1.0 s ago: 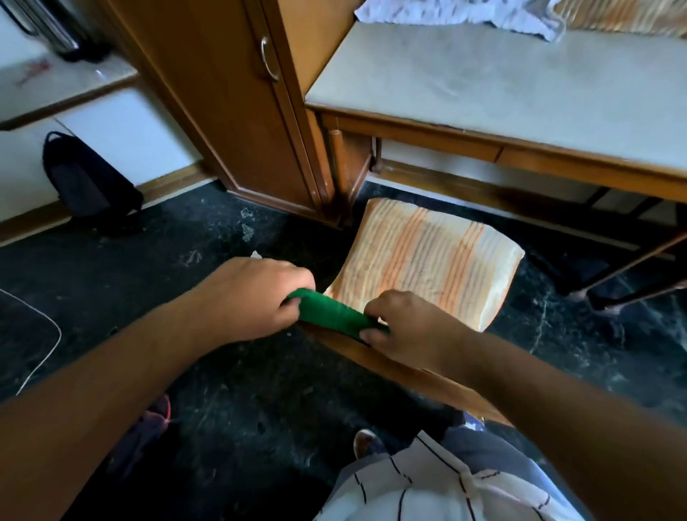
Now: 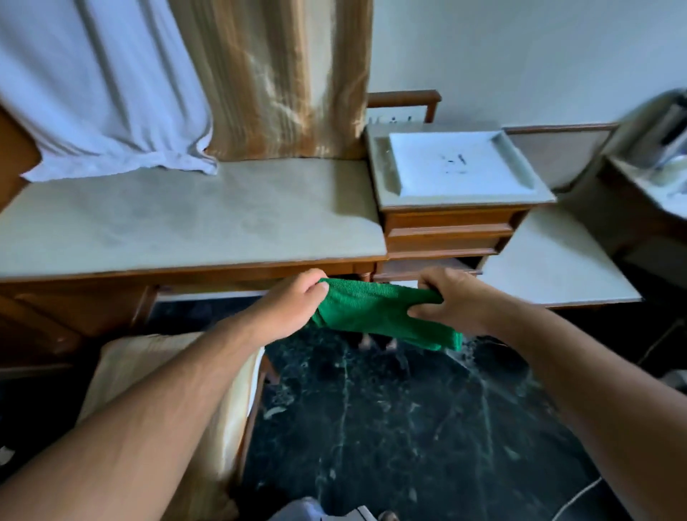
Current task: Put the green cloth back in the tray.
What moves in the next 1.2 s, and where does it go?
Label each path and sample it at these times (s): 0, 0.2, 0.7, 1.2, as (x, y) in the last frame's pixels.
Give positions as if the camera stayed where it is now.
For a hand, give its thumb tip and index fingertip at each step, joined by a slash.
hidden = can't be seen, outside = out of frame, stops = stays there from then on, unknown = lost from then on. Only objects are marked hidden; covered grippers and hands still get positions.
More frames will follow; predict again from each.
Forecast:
green cloth: (382, 310) (419, 283) (467, 123) (457, 161)
left hand: (329, 282)/(330, 294) (390, 283)/(367, 272) (437, 130)/(441, 125) (450, 160)/(441, 144)
right hand: (407, 311)/(422, 301) (442, 279)/(434, 263) (507, 133)/(490, 122) (464, 159)/(463, 148)

